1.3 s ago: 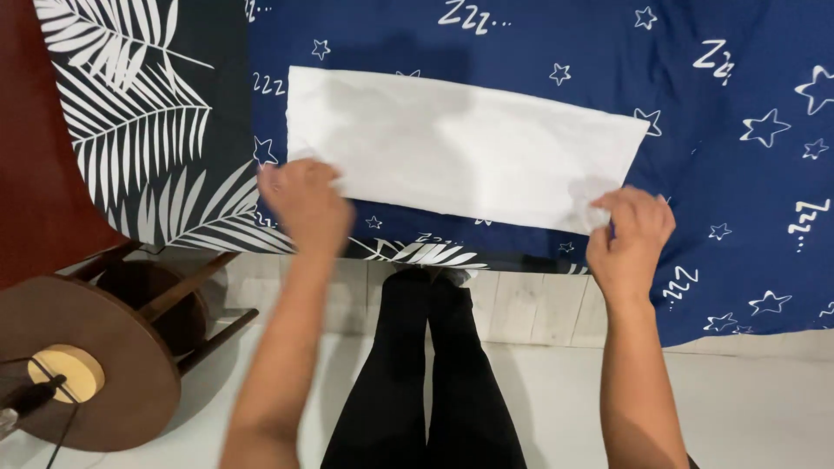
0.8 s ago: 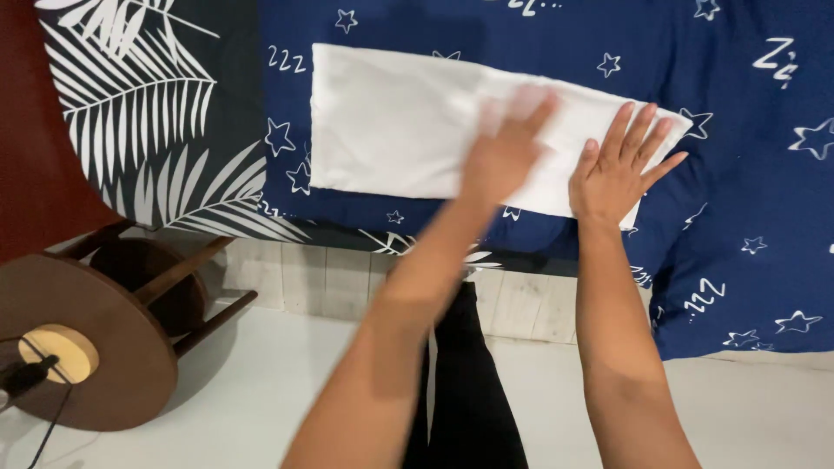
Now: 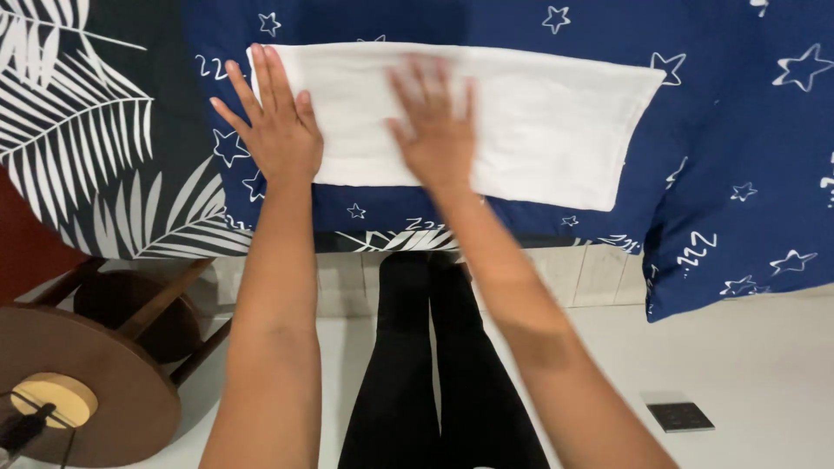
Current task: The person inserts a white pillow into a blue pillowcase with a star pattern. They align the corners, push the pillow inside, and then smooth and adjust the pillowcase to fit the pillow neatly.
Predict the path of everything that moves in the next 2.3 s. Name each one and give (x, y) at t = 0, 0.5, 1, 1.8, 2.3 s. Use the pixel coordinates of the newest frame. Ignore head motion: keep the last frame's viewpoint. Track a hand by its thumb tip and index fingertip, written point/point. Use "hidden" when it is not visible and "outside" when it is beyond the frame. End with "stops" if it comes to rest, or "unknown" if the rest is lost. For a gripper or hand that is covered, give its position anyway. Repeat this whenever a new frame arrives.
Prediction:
left hand: (304, 90)/(268, 52) (359, 89)/(334, 43) (453, 108)/(442, 55) (547, 125)/(545, 72) (306, 90)/(240, 67)
right hand: (386, 120)/(391, 69) (560, 108)/(594, 69) (563, 108)/(599, 69) (567, 104)/(608, 65) (568, 104)/(606, 63)

